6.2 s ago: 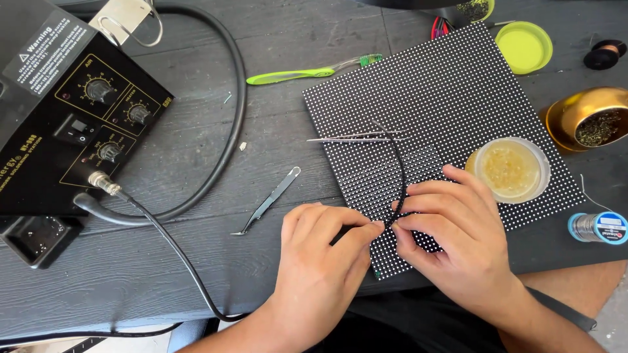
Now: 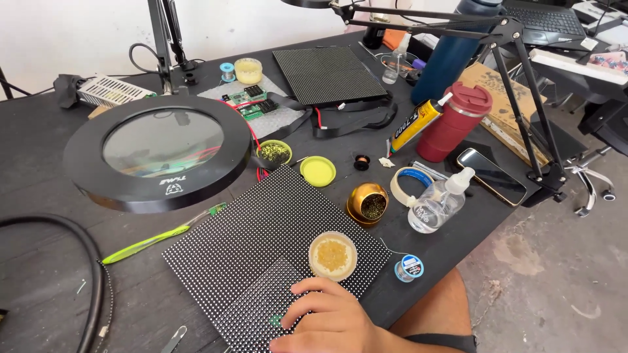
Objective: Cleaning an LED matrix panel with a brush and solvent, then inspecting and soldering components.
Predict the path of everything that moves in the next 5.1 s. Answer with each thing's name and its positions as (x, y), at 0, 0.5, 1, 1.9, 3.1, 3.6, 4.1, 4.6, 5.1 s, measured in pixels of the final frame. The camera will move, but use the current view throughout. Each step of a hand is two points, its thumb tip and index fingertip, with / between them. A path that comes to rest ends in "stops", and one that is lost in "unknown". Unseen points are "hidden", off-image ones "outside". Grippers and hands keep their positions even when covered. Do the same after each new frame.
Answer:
right hand: (293, 342)/(276, 346) (288, 339)/(275, 330) outside/(266, 345) outside/(237, 332) outside/(238, 341) outside/(239, 347) outside/(249, 350) outside outside

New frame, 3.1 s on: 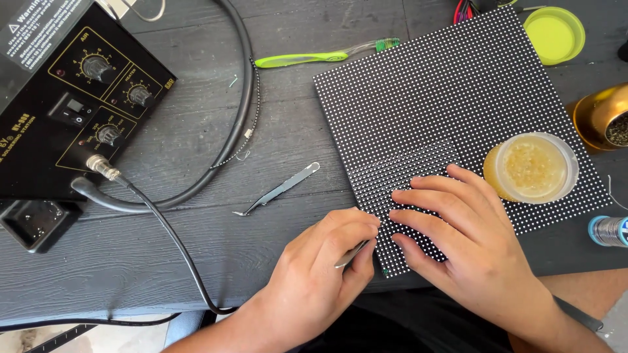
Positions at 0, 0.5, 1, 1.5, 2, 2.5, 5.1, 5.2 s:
straight silver tweezers: (351, 254) (350, 253) (337, 278) (334, 297) (332, 301) (333, 308) hidden hidden
left hand: (372, 242)/(372, 232) (373, 248)/(374, 234) (368, 271)/(360, 265) (369, 286)/(363, 281) (365, 293)/(359, 284) (366, 297)/(360, 290) unknown
right hand: (394, 230)/(393, 214) (395, 233)/(393, 221) (409, 239)/(408, 232) (414, 254)/(414, 244) (413, 259)/(414, 246) (413, 257)/(415, 246) (447, 267)/(444, 254) (437, 270)/(434, 256)

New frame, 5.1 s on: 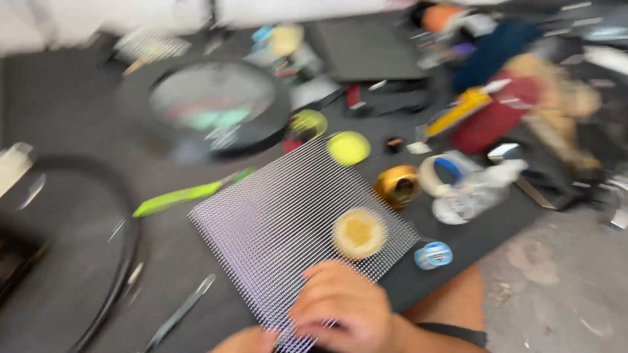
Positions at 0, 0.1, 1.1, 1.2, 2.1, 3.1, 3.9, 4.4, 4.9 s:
right hand: (297, 333)/(293, 323) (292, 339)/(289, 329) (290, 338)/(290, 328) (290, 336)/(290, 328) outside/(265, 315) (255, 349)/(249, 305) (253, 349)/(248, 305) outside/(244, 310) (296, 323)/(269, 314)

